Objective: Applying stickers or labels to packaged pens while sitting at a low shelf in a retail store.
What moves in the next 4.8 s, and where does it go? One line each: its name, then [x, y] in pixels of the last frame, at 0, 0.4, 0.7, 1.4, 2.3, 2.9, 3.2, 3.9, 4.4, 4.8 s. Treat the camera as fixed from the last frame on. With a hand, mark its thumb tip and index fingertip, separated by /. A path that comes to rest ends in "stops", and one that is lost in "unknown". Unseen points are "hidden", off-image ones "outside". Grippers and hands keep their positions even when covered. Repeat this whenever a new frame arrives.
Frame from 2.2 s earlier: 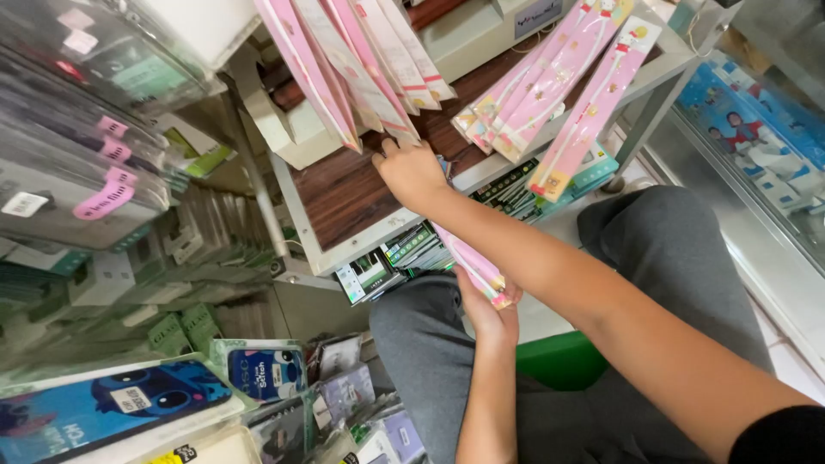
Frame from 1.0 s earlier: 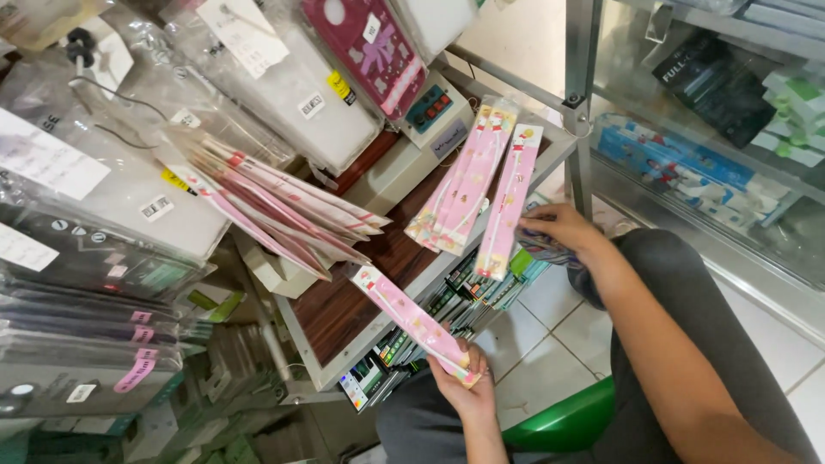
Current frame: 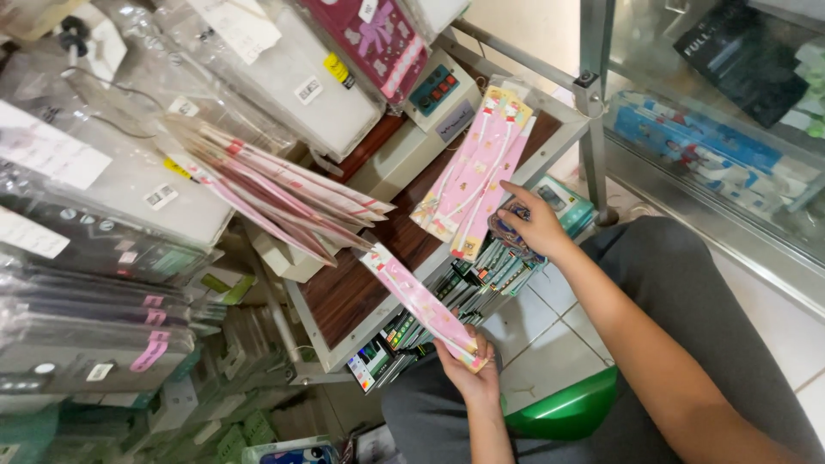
long pink cartoon package: [423, 305] [433, 295] [439, 296] [420, 274] [421, 296] [418, 297] [424, 299] [416, 276] [420, 275] [423, 275]
crumpled multicolored patterned cloth: [513, 229] [523, 225] [506, 245] hidden [374, 266] [374, 266] [374, 266] [399, 297] [417, 321] [417, 320]
left hand: [436, 340]/[453, 312] [442, 334]/[471, 307] [448, 331]/[483, 308] [453, 318]/[470, 311] [426, 329]/[457, 317] [428, 328]/[457, 318] [427, 329]/[452, 313] [427, 338]/[464, 321] [429, 332]/[462, 317] [429, 329]/[459, 317]
right hand: [503, 217]/[501, 182] [515, 205]/[513, 198] [496, 232]/[493, 221] [384, 307]/[398, 304] [364, 251]/[369, 247] [350, 236]/[356, 235] [364, 251]/[371, 243] [402, 313]/[417, 311] [408, 314]/[425, 310] [409, 314]/[424, 309]

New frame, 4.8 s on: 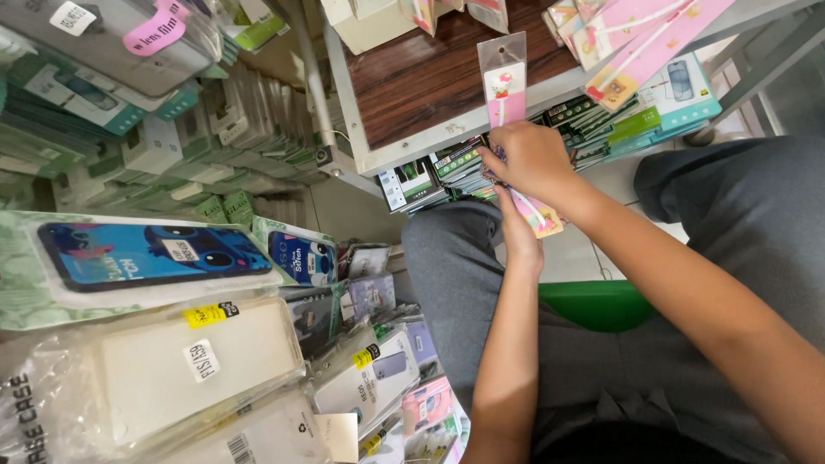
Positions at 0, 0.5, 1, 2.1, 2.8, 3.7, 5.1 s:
long pink cartoon package: [511, 116] [509, 115] [505, 120] [477, 114] [518, 176] [505, 139] [505, 147]
crumpled multicolored patterned cloth: [491, 165] [488, 164] [501, 164] [482, 144] [460, 118] [451, 74] hidden
left hand: [495, 181]/[526, 181] [494, 175]/[521, 173] [491, 174]/[519, 172] [485, 175]/[510, 166] [492, 177]/[540, 177] [493, 178]/[548, 175] [516, 176]/[546, 177]
right hand: [485, 154]/[503, 155] [482, 151]/[501, 150] [508, 183]/[502, 151] [499, 149]/[484, 139] [467, 120]/[465, 100] [451, 70]/[459, 58] unknown

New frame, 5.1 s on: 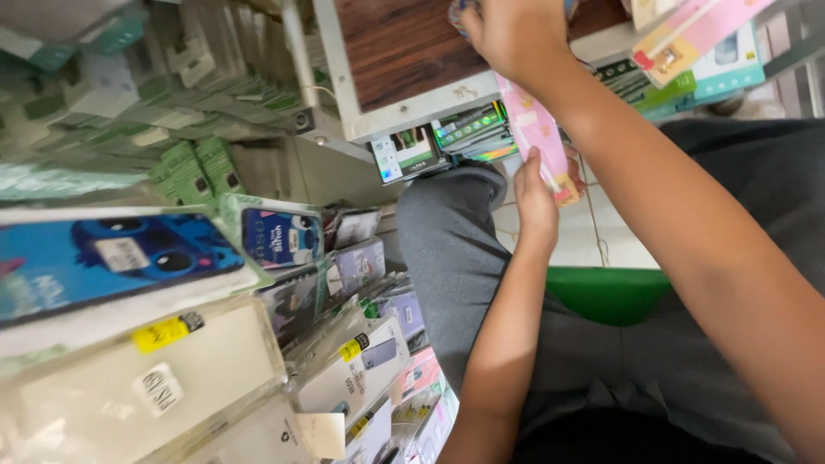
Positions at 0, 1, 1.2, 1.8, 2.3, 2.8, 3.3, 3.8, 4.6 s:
crumpled multicolored patterned cloth: hidden [482, 28] [481, 24] [482, 29] [483, 30] [484, 35] [484, 38] [484, 44] [487, 56]
left hand: [534, 150]/[569, 155] [539, 151]/[572, 155] [537, 152]/[562, 153] [535, 154]/[556, 151] [536, 154]/[558, 150] [536, 153]/[560, 150] [526, 148]/[565, 146] [512, 146]/[555, 141] [509, 145]/[562, 149]

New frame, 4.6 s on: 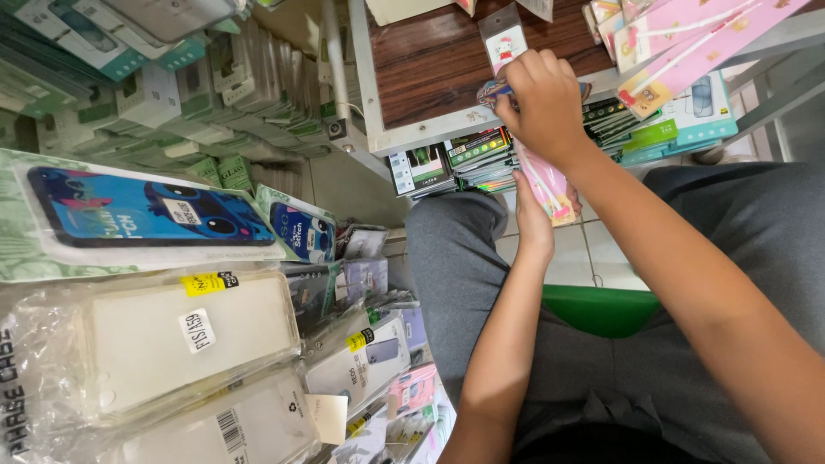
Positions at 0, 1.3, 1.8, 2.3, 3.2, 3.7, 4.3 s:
long pink cartoon package: [530, 152] [518, 82] [519, 91] [514, 100] [491, 128] [781, 97] outside
crumpled multicolored patterned cloth: [494, 93] [498, 117] [506, 133] [514, 169] [526, 261] hidden hidden
left hand: [512, 170]/[559, 175] [512, 170]/[550, 167] [511, 171]/[545, 168] [507, 168]/[532, 163] [494, 188]/[495, 176] [653, 177]/[649, 169] [717, 53]/[686, 52]
right hand: [502, 95]/[505, 78] [507, 118]/[507, 99] [511, 135]/[509, 117] [521, 174]/[522, 162] [534, 269]/[538, 276] [534, 257]/[534, 265] [561, 276]/[560, 274]

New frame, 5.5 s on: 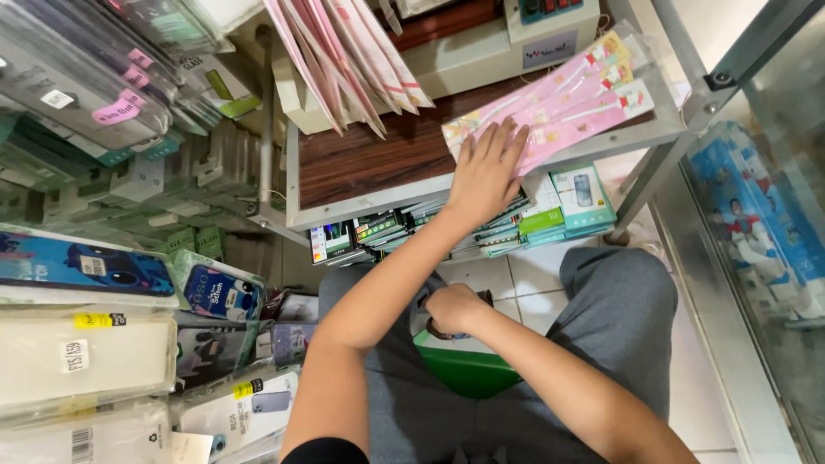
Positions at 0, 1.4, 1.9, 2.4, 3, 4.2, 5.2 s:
crumpled multicolored patterned cloth: [445, 330] [453, 328] [462, 325] [467, 326] stops
long pink cartoon package: hidden hidden hidden [298, 34] [299, 35] [269, 5] [278, 44]
left hand: [521, 182]/[526, 126] [522, 159]/[525, 117] [384, 142]/[390, 144] [338, 105]/[292, 72] [343, 114]/[314, 86] [324, 79]/[289, 55] [329, 128]/[290, 95]
right hand: [432, 317]/[442, 316] [437, 319]/[447, 312] [447, 321]/[454, 311] [450, 321]/[459, 311] stops

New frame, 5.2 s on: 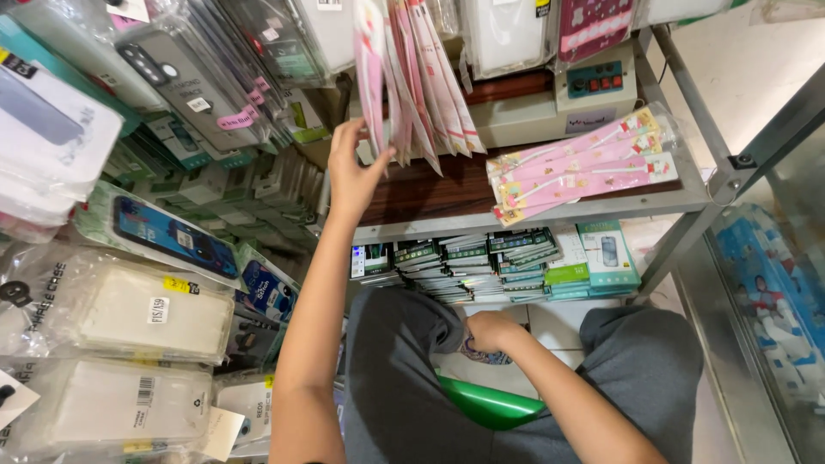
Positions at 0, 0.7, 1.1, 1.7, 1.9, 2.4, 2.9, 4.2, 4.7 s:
crumpled multicolored patterned cloth: [485, 352] [483, 348] [481, 346] [478, 338] [453, 321] [357, 213] [358, 210] [410, 227] [374, 208]
long pink cartoon package: [371, 80] [439, 193] [428, 195] [407, 197] [407, 197] [411, 190] [406, 189] [416, 192] [418, 192]
left hand: [396, 151]/[371, 120] [388, 227]/[387, 201] [393, 230]/[388, 201] [339, 234]/[332, 231] [343, 234]/[358, 247] [349, 231]/[379, 250] [351, 230]/[376, 253] [358, 233]/[373, 251] [360, 233]/[373, 249]
right hand: [471, 344]/[481, 337] [470, 340]/[478, 334] [468, 338]/[476, 332] [464, 329]/[469, 325] [445, 312]/[447, 305] [352, 214]/[361, 211] [355, 214]/[364, 209] [359, 208]/[370, 207] [376, 196]/[388, 197]

